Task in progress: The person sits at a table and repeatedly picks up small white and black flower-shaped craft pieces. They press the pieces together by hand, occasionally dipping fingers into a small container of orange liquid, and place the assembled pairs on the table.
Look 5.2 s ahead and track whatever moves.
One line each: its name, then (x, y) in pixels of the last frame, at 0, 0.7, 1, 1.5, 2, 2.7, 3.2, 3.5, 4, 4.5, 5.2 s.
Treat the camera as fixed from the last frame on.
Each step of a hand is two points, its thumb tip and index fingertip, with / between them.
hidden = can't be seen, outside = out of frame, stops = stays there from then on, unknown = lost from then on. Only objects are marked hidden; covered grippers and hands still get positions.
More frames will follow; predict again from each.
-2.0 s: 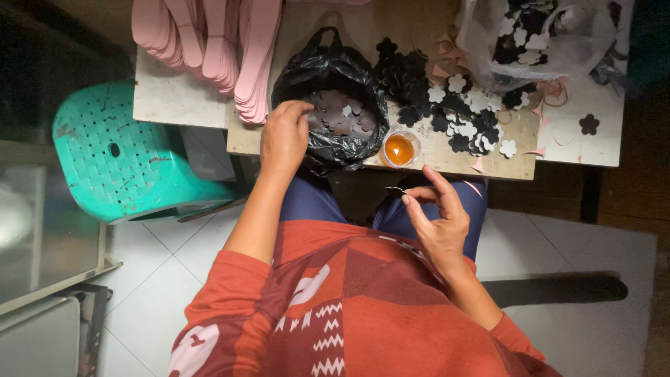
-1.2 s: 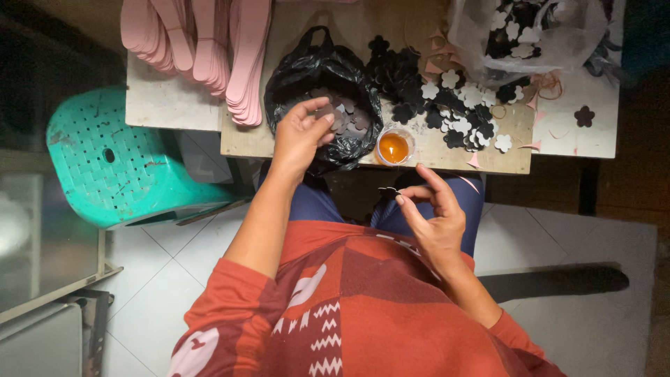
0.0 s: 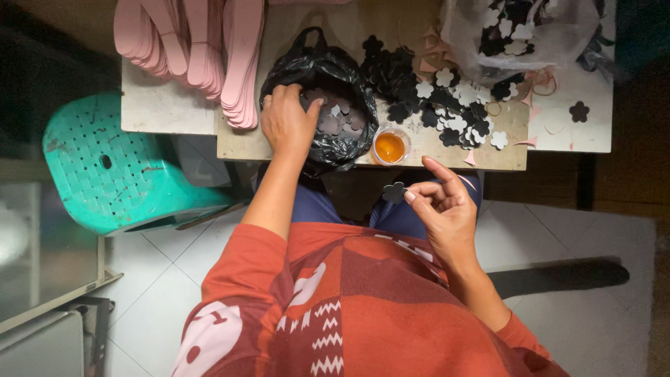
black and white flower cutout: (395, 193) (385, 198) (380, 204) (374, 215) (376, 211) (376, 208) stops
brown flower cutout: hidden (348, 163) (369, 199) (370, 212) (374, 208) stops
left hand: (319, 100)/(299, 87) (343, 152)/(349, 149) (361, 192)/(374, 183) (348, 191)/(370, 189) (352, 191)/(371, 187) (357, 192)/(372, 183) (373, 207)/(372, 182) (369, 203)/(367, 180) stops
right hand: (410, 197)/(426, 162) (403, 201)/(415, 163) (397, 204)/(406, 164) (391, 213)/(401, 172) (391, 210)/(404, 173) (391, 204)/(404, 170) (389, 205)/(401, 170) (395, 197)/(408, 164) (385, 207)/(398, 170) stops

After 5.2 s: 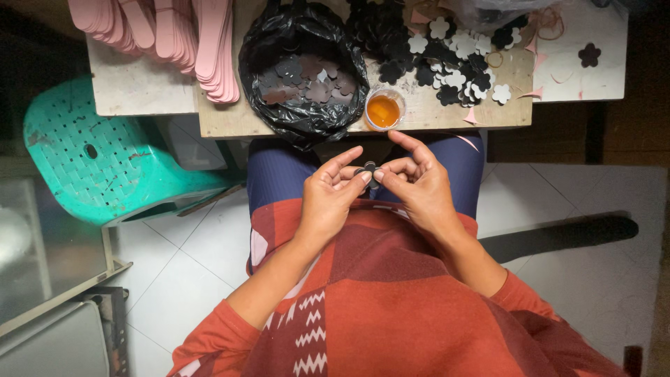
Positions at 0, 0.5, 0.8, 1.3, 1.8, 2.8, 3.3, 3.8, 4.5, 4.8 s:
black and white flower cutout: hidden hidden hidden hidden hidden (450, 94) (453, 103) (393, 195) (370, 198) (373, 199)
left hand: (367, 175)/(360, 148) (364, 173)/(359, 148) (365, 175)/(358, 148) (366, 177)/(359, 150) (371, 177)/(363, 148) (357, 174)/(357, 154) (359, 176)/(358, 157) (395, 185)/(397, 170) (353, 182)/(368, 181) (363, 186)/(375, 189)
right hand: (380, 174)/(393, 135) (381, 174)/(393, 137) (381, 173)/(393, 137) (381, 176)/(392, 137) (381, 175)/(394, 135) (445, 97)/(485, 41) (452, 115)/(462, 72) (405, 198)/(408, 158) (384, 203)/(394, 159) (382, 205)/(388, 159)

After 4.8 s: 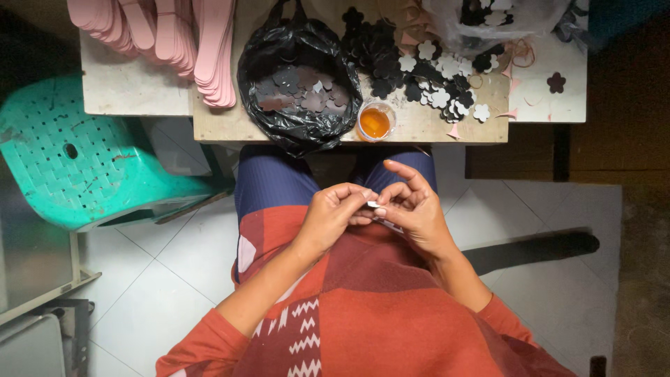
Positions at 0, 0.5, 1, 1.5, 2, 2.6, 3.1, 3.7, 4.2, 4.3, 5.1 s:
black and white flower cutout: (373, 204) (373, 186) (368, 174) (369, 173) (367, 177) (370, 180) (380, 164) (374, 166) (372, 165) stops
left hand: (364, 191)/(375, 194) (371, 180)/(370, 164) (360, 170)/(358, 145) (359, 168)/(356, 144) (356, 170)/(352, 147) (361, 174)/(358, 155) (311, 91)/(308, 90) (321, 84)/(309, 66) (303, 59)/(299, 51) (304, 57)/(301, 48) (283, 80)/(283, 78)
right hand: (383, 209)/(388, 166) (405, 189)/(395, 166) (390, 184)/(380, 169) (386, 186)/(379, 171) (431, 175)/(445, 150) (385, 179)/(397, 151) (392, 171)/(411, 134) (386, 172)/(403, 135) (384, 171)/(401, 134) (381, 171)/(398, 135) (380, 171)/(394, 135)

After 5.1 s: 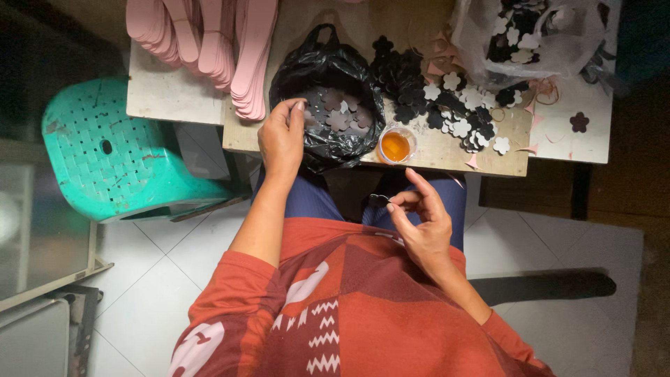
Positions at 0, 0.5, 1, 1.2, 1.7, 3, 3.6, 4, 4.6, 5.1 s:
black and white flower cutout: (379, 199) (376, 195) (372, 182) (381, 180) (370, 203) (365, 210) (365, 211) (366, 210) (371, 192) (371, 194)
brown flower cutout: hidden hidden (357, 180) (357, 185) (367, 201) (365, 209) (364, 210) (365, 208) (372, 190) (371, 192)
left hand: (301, 103)/(301, 100) (313, 116)/(307, 97) (353, 171)/(358, 162) (349, 176)/(363, 161) (348, 173)/(369, 173) (354, 179)/(370, 183) (357, 186)/(371, 185) (368, 207)/(369, 182) (371, 195)/(363, 161) (369, 198)/(358, 165)
right hand: (392, 207)/(411, 171) (390, 200)/(410, 163) (388, 185)/(397, 145) (396, 183)/(406, 145) (388, 201)/(394, 158) (382, 207)/(384, 163) (379, 207)/(383, 165) (379, 207)/(383, 165) (380, 201)/(394, 163) (383, 198)/(395, 161)

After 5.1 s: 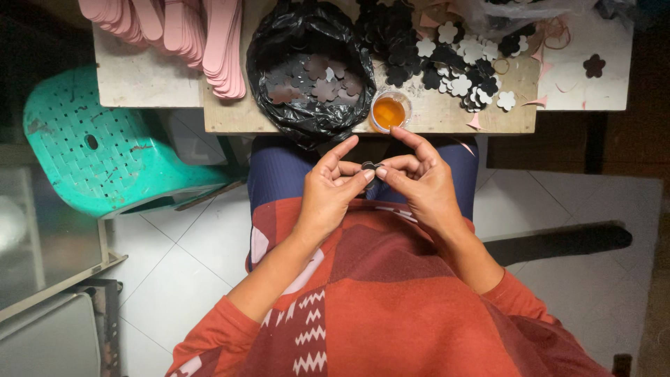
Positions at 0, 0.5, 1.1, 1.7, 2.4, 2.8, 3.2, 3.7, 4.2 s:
black and white flower cutout: (371, 170) (373, 171) (375, 169) (370, 174) (367, 190) (369, 184) (375, 162) hidden hidden
brown flower cutout: (371, 168) (372, 169) (372, 169) (370, 172) (366, 189) (369, 183) (375, 160) hidden hidden
left hand: (368, 174)/(355, 139) (370, 175)/(358, 139) (339, 154)/(342, 156) (373, 183)/(364, 159) (373, 197)/(366, 170) (368, 191)/(360, 154) (372, 175)/(359, 134) (359, 168)/(354, 141) (359, 167)/(355, 143)
right hand: (383, 172)/(395, 131) (385, 170)/(397, 132) (387, 165)/(399, 131) (384, 172)/(391, 138) (377, 185)/(383, 145) (376, 189)/(381, 144) (384, 160)/(392, 118) (423, 26)/outside (454, 72)/(480, 8)

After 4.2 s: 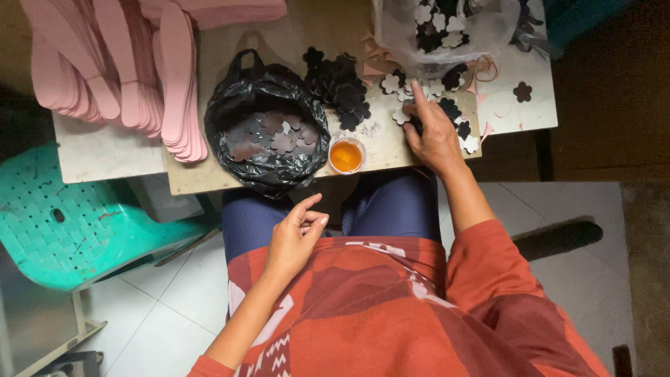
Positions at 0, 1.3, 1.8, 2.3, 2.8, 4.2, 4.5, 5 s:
black and white flower cutout: hidden (350, 213) (347, 212) (350, 215) (351, 208) (397, 144) stops
white flower cutout: hidden hidden hidden hidden hidden hidden (421, 125) (361, 189)
left hand: (324, 219)/(318, 195) (334, 205)/(340, 202) (347, 217)/(341, 205) (353, 224)/(345, 197) (345, 210)/(342, 196) (331, 203)/(334, 199) (336, 202)/(339, 198) (350, 201)/(346, 186)
right hand: (401, 120)/(411, 67) (358, 207)/(371, 166) (359, 210)/(373, 167) (360, 212)/(376, 165) (356, 212)/(375, 159) (410, 134)/(436, 85) (419, 124)/(436, 85) (375, 187)/(386, 148)

